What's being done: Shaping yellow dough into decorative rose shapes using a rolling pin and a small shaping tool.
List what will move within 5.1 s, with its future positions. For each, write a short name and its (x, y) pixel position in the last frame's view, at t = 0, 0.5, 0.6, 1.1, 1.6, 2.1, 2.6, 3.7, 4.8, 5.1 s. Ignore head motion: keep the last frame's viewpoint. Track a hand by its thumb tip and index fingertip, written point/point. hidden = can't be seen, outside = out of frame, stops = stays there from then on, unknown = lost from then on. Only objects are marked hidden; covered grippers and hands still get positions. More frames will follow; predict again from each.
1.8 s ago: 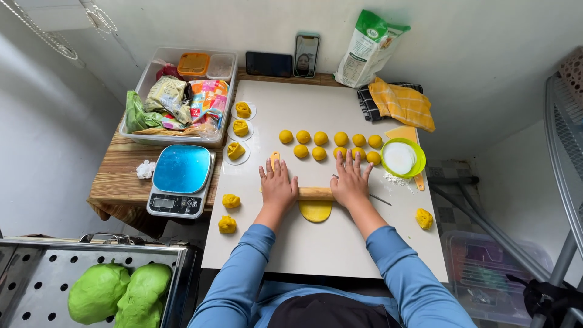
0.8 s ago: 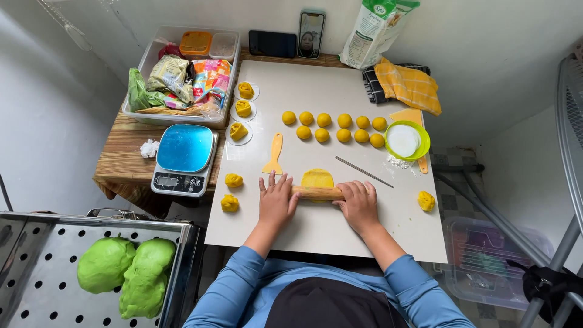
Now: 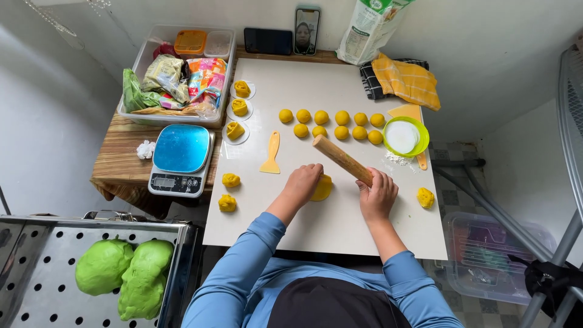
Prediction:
wooden rolling pin: (347, 163) (345, 162) (345, 163) (344, 166) (344, 164) (319, 181) (316, 181) (314, 194) (316, 175) (317, 178)
left hand: (318, 177)/(318, 174) (295, 189)/(290, 168) (295, 189)/(293, 171) (303, 178)/(301, 175) (303, 185)/(298, 168) (291, 160)/(296, 146) (293, 169)/(294, 149) (296, 190)/(290, 173) (300, 153)/(283, 135) (298, 159)/(283, 143)
right hand: (355, 181)/(368, 169) (355, 180)/(368, 169) (354, 181)/(367, 170) (353, 181)/(366, 170) (354, 180)/(367, 169) (328, 192)/(335, 176) (335, 169)/(333, 151) (333, 191)/(334, 168) (334, 158)/(337, 131) (335, 162)/(338, 137)

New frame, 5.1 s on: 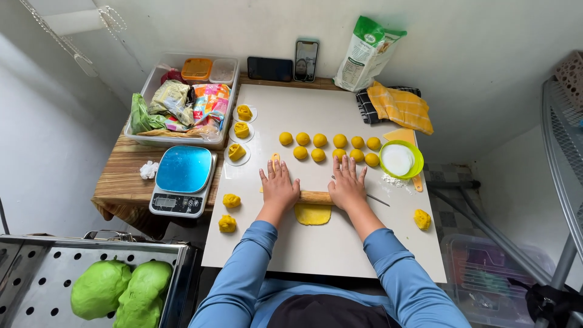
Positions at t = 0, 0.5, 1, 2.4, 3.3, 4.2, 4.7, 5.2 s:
wooden rolling pin: (316, 198) (314, 204) (313, 217) (311, 214) (312, 195) (315, 214) (347, 181) (346, 182)
left hand: (298, 180)/(283, 164) (296, 193)/(286, 180) (297, 216)/(287, 199) (296, 215)/(285, 196) (296, 178)/(281, 162) (293, 217)/(284, 199) (315, 199)/(315, 189) (319, 196)/(318, 194)
right hand: (334, 183)/(336, 158) (332, 194)/(333, 173) (331, 213)/(334, 193) (329, 213)/(332, 192) (328, 180)/(331, 156) (331, 221)/(332, 206) (356, 200)/(369, 184) (355, 200)/(368, 184)

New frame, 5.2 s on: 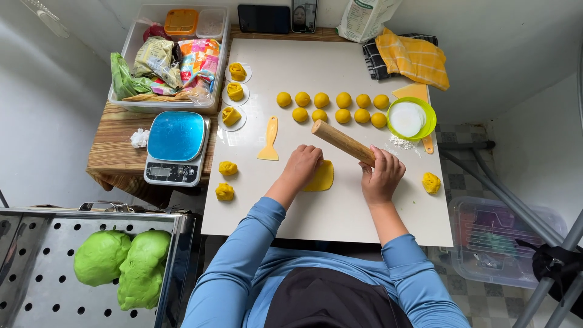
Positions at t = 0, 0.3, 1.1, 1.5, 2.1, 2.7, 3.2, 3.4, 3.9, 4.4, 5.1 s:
wooden rolling pin: (348, 145) (347, 145) (345, 145) (345, 145) (319, 175) (312, 163) (311, 173) (311, 181) (310, 175) (308, 158) (317, 176)
left hand: (319, 160)/(319, 159) (322, 169)/(321, 167) (303, 164)/(299, 158) (309, 164)/(304, 158) (294, 165)/(291, 152) (300, 138)/(292, 123) (295, 149)/(286, 137) (296, 169)/(285, 155) (298, 158)/(283, 140) (295, 125)/(280, 113) (301, 189)/(297, 175)
right hand: (357, 164)/(372, 147) (357, 164)/(371, 147) (356, 162)/(370, 147) (356, 163)/(370, 147) (325, 187)/(330, 168) (321, 155)/(326, 138) (322, 166)/(328, 146) (322, 183)/(329, 161) (318, 170)/(326, 148) (323, 139)/(330, 115) (330, 174)/(338, 150)

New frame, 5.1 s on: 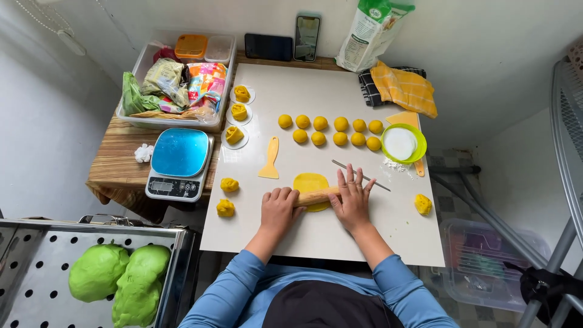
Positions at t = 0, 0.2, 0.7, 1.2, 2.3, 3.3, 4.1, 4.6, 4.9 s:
wooden rolling pin: (317, 196) (316, 191) (299, 185) (302, 185) (277, 164) (260, 159) (257, 165) stops
rough yellow dough lump: (423, 204) (423, 204) (423, 204) (423, 204) (423, 204) (423, 204) (423, 204) (423, 201) (419, 190)
left hand: (301, 208)/(297, 194) (305, 210)/(294, 199) (298, 208)/(282, 189) (304, 213)/(289, 192) (276, 195)/(269, 172) (265, 184)/(259, 164) (288, 195)/(292, 183) stops
right hand: (330, 194)/(338, 172) (327, 195)/(330, 177) (292, 176)/(289, 160) (299, 179)/(291, 163) (343, 194)/(347, 177) (348, 195)/(344, 189) (371, 194)/(369, 188) (417, 204)/(427, 196) (415, 192)/(423, 187)

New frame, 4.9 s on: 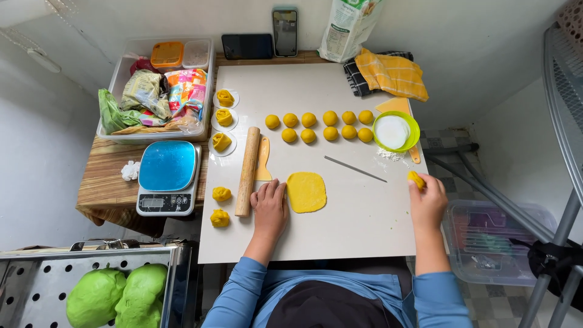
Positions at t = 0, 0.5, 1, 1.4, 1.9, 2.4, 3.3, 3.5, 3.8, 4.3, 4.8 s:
rough yellow dough lump: (415, 179) (397, 175) (397, 176) (397, 177) stops
left hand: (282, 197)/(285, 185) (284, 195)/(286, 184) (283, 195)/(285, 184) (284, 196)/(286, 185) (283, 196)/(285, 185) (282, 197)/(284, 185) (281, 198)/(283, 186) (283, 198)/(285, 186) (299, 201)/(301, 188) (306, 194)/(305, 184) (305, 194)/(307, 190)
right hand: (412, 183)/(419, 176) (397, 185)/(405, 179) (403, 187)/(404, 184) (405, 191)/(403, 186) (405, 194)/(401, 185) (405, 204)/(400, 185) (304, 192)/(306, 190) (302, 194)/(305, 192) (312, 189)/(306, 183) (316, 187)/(313, 179) (314, 190)/(311, 183)

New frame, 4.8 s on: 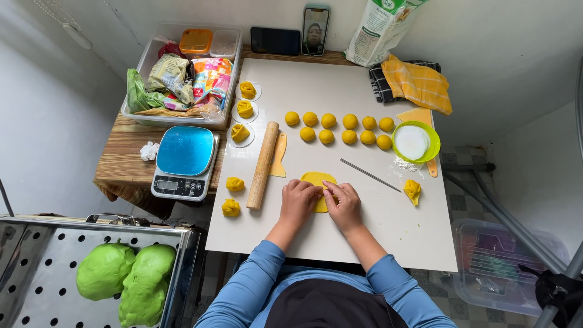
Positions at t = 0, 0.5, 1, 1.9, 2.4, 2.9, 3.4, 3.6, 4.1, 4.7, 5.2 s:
small orange plastic scraper: (279, 156) (279, 156) (279, 156) (279, 156) (292, 161) (324, 164) (347, 172) (340, 176) (334, 178) (340, 174) (351, 182)
left hand: (318, 194)/(320, 189) (326, 203)/(316, 174) (321, 203)/(309, 174) (314, 200)/(304, 176) (296, 185)/(289, 165) (312, 178)/(311, 159) (321, 193)/(317, 188) (320, 190)/(319, 189) (318, 192)/(319, 190) stops
right hand: (327, 191)/(324, 183) (329, 189)/(324, 173) (326, 187)/(325, 173) (327, 186)/(325, 174) (334, 183)/(331, 173) (334, 178)/(336, 166) (337, 175)/(343, 172) (332, 180)/(339, 174) (329, 181)/(335, 175) (336, 176)/(342, 174) (339, 185)/(350, 188)

